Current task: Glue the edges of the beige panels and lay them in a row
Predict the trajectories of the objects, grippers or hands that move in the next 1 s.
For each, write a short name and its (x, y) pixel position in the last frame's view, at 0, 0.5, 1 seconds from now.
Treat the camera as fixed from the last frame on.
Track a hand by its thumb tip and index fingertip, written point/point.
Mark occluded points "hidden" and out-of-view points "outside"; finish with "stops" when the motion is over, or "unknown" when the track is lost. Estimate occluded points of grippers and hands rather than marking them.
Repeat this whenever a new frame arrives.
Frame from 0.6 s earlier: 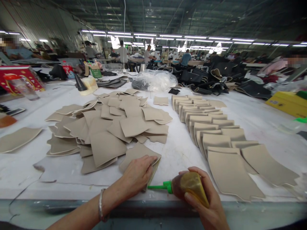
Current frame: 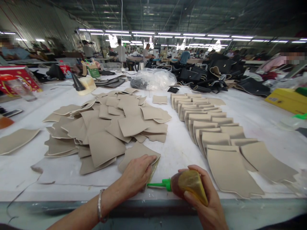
amber glue bottle with green nozzle: (187, 185) (193, 167) (192, 172)
right hand: (185, 187)/(191, 169) (189, 169)/(198, 157) (188, 172)/(196, 159)

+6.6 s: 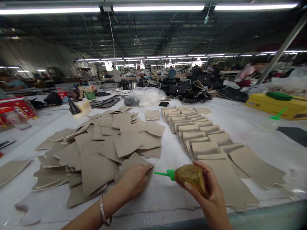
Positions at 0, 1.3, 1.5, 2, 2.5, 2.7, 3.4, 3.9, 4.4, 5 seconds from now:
amber glue bottle with green nozzle: (189, 178) (179, 175) (180, 173) (177, 185) (175, 192) (177, 188) (181, 184) (176, 191) (180, 178) (185, 171)
right hand: (185, 180)/(194, 164) (173, 176)/(180, 161) (175, 175)/(182, 162) (174, 182)/(180, 169) (172, 191)/(177, 175) (172, 192)/(178, 176) (176, 190)/(181, 172) (173, 192)/(178, 173) (175, 181)/(181, 166) (182, 172)/(187, 160)

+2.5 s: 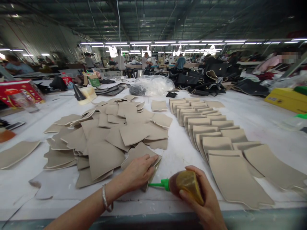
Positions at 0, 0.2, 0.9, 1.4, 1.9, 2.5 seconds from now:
amber glue bottle with green nozzle: (185, 185) (188, 182) (192, 178) (186, 184) (190, 172) (196, 165)
right hand: (183, 184)/(188, 168) (183, 185)/(188, 169) (186, 183)/(192, 166) (183, 185)/(188, 166) (185, 175)/(192, 160) (194, 165)/(199, 154)

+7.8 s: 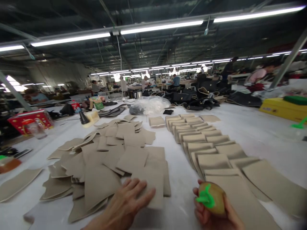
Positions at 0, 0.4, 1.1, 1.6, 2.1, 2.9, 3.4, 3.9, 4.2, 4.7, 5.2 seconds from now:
amber glue bottle with green nozzle: (212, 197) (212, 197) (175, 184) (171, 160) (192, 183) (191, 196) (204, 200) (206, 204) (214, 215) (220, 217) (223, 219)
beige panel: (148, 185) (140, 205) (137, 204) (138, 205) (140, 195) (141, 195) (141, 195) (141, 195) (143, 192) (143, 191) (141, 185)
beige panel: (162, 174) (162, 174) (162, 174) (151, 160) (159, 148) stops
left hand: (138, 195)/(155, 188) (148, 227)/(149, 202) (127, 228)/(139, 213) (125, 223)/(137, 222) (137, 219)/(146, 210) (176, 203)/(172, 221) unknown
right hand: (220, 193)/(204, 182) (218, 193)/(211, 182) (177, 177)/(172, 174) (174, 156)/(171, 155) (198, 177)/(193, 175) (197, 188)/(191, 185) (215, 196)/(207, 191) (216, 199)/(211, 193) (220, 210)/(211, 196) (223, 214)/(215, 195) (223, 217)/(218, 194)

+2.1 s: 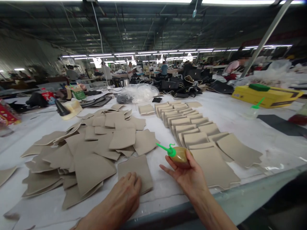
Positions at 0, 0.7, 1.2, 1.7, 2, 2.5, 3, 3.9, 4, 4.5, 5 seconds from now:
amber glue bottle with green nozzle: (180, 157) (179, 165) (189, 167) (191, 169) (196, 175) (200, 176) (202, 177) (178, 167) (178, 168) (180, 164) (182, 165)
beige panel: (135, 173) (136, 173) (136, 173) (136, 173) (137, 171) (138, 170) (135, 165) stops
left hand: (134, 193)/(141, 185) (167, 173)/(164, 187) unknown
right hand: (184, 151)/(180, 150) (184, 159)/(179, 158) (197, 162)/(191, 160) (198, 164)/(194, 161) (201, 170)/(194, 163) (203, 173)/(197, 162) (203, 175)/(199, 161) (172, 171)/(176, 154) (172, 171)/(176, 154) (173, 165)/(179, 151) (177, 166)/(182, 153)

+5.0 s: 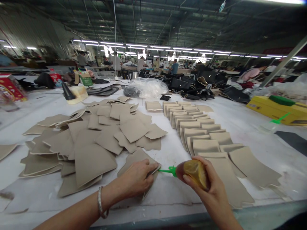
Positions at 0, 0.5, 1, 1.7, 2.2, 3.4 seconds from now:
amber glue bottle with green nozzle: (192, 173) (190, 182) (187, 196) (188, 194) (189, 194) (195, 175)
right hand: (186, 173)/(192, 160) (185, 181)/(189, 167) (183, 194)/(186, 175) (185, 195)/(190, 178) (188, 192)/(192, 177) (191, 175)/(199, 164)

